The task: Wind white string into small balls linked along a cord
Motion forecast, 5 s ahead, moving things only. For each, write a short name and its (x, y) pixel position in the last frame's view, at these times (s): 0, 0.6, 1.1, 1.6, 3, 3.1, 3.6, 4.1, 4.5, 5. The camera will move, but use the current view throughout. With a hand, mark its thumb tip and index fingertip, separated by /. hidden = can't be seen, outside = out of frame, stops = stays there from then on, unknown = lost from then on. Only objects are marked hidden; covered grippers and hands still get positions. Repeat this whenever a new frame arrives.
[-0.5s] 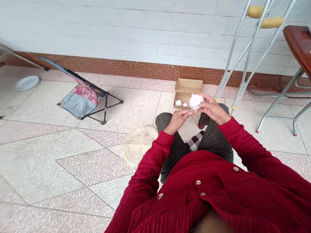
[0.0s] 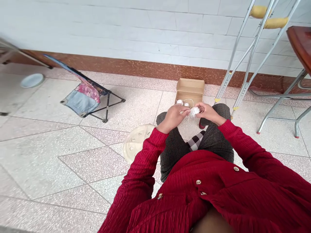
large white string ball: (195, 111) (197, 95) (192, 118) (199, 97) (201, 95) (201, 90) (195, 110) (196, 101) (194, 111) (193, 117)
left hand: (190, 112)/(190, 116) (195, 118)/(194, 124) (189, 109)/(190, 112) (195, 119)/(195, 124) (195, 116)/(194, 123) (196, 118)/(195, 124) (188, 109)/(189, 114) (190, 114)/(189, 121) (189, 109)/(189, 115) (187, 111)/(187, 115)
right hand: (195, 115)/(195, 107) (197, 99)/(200, 93) (195, 123)/(192, 113) (198, 104)/(202, 97) (202, 97)/(202, 92) (201, 95)/(203, 89) (198, 113)/(194, 104) (195, 106)/(197, 99) (199, 114)/(194, 105) (195, 120)/(194, 112)

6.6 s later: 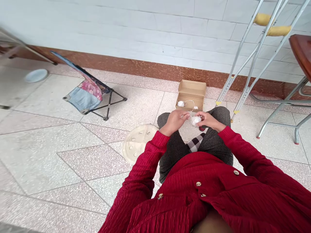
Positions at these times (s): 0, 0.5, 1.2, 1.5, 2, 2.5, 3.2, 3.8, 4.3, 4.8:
large white string ball: (196, 120) (200, 99) (199, 101) (196, 115) (199, 101) (193, 121) (202, 94) (199, 108) (193, 124) (203, 93)
left hand: (190, 115)/(190, 120) (194, 122)/(192, 128) (194, 120)/(193, 126) (191, 117)/(190, 121) (193, 117)/(193, 123) (190, 114)/(190, 117) (194, 118)/(193, 125) (194, 115)/(193, 122) (191, 115)/(191, 118) (194, 119)/(194, 125)
right hand: (197, 124)/(196, 116) (198, 104)/(202, 97) (201, 104)/(201, 96) (196, 119)/(196, 112) (201, 104)/(200, 98) (196, 124)/(193, 118) (201, 98)/(203, 90) (202, 110)/(199, 102) (195, 125)/(193, 119) (201, 98)/(204, 91)

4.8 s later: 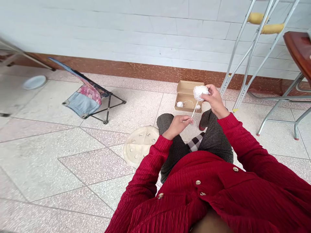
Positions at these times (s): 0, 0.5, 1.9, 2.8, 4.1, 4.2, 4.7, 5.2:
large white string ball: (200, 93) (196, 122) (197, 110) (199, 101) (195, 118) (198, 110) (192, 125) (198, 100)
left hand: (193, 119)/(193, 125) (191, 116)/(192, 120) (191, 116)/(190, 122) (193, 117)/(192, 123) (191, 116)/(190, 122) (192, 118)/(191, 125) (187, 114)/(187, 119) (194, 122)/(193, 128)
right hand: (199, 97)/(202, 90) (200, 124)/(194, 117) (196, 112)/(198, 106) (201, 104)/(199, 99) (200, 123)/(194, 113) (202, 113)/(197, 102) (195, 127)/(191, 118) (197, 106)/(200, 98)

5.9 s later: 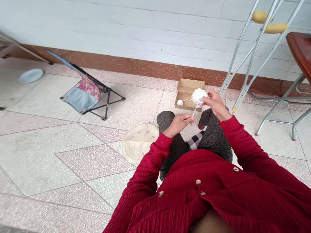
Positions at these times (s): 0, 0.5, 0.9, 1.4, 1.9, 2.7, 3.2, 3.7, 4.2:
large white string ball: (199, 96) (203, 92) (201, 97) (199, 122) (197, 102) (197, 107) (195, 110) (201, 98) (197, 113)
left hand: (194, 118)/(192, 125) (192, 117)/(192, 124) (191, 119)/(192, 124) (190, 116)/(192, 119) (195, 119)/(193, 126) (189, 112)/(188, 118) (188, 109)/(189, 114) (192, 117)/(193, 120) (190, 109)/(191, 113)
right hand: (199, 102)/(202, 96) (206, 93)/(206, 91) (200, 103)/(204, 95) (204, 124)/(195, 115) (199, 106)/(201, 98) (196, 114)/(199, 106) (200, 115)/(193, 102) (198, 102)/(202, 94) (202, 116)/(195, 106)

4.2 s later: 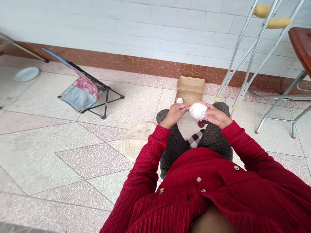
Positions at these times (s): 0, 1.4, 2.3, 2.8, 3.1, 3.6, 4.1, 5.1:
large white string ball: (198, 111) (200, 102) (196, 104) (193, 107) (196, 85) (192, 98) (201, 91) (194, 105)
left hand: (191, 108)/(191, 111) (193, 111)/(192, 116) (190, 112)/(191, 117) (186, 107)/(188, 114) (192, 112)/(191, 120) (186, 93)/(187, 99) (197, 95)/(197, 101) (191, 97)/(191, 101)
right hand: (202, 114)/(196, 104) (199, 107)/(202, 97) (195, 108)/(197, 100) (198, 110)/(190, 98) (193, 91)/(196, 81) (197, 102)/(190, 93) (201, 95)/(200, 86) (196, 108)/(196, 100)

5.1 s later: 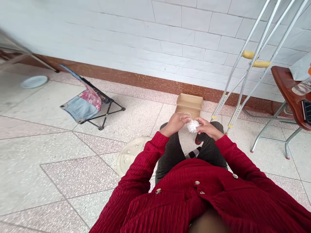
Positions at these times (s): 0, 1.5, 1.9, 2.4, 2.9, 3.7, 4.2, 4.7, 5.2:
large white string ball: (193, 126) (193, 115) (193, 121) (193, 113) (194, 116) (190, 114) (198, 102) (194, 125) (196, 111)
left hand: (191, 119)/(191, 122) (189, 120)/(189, 126) (188, 123)/(188, 127) (187, 115)/(188, 121) (188, 120)/(189, 124) (189, 120)/(190, 124) (191, 124)/(191, 130) (187, 121)/(187, 125) (193, 122)/(194, 126)
right hand: (195, 128)/(195, 121) (196, 119)/(193, 110) (192, 125)/(192, 117) (197, 118)/(193, 107) (192, 121)/(196, 113) (192, 119)/(191, 105) (197, 102)/(199, 98) (195, 127)/(194, 121) (199, 113)/(197, 105)

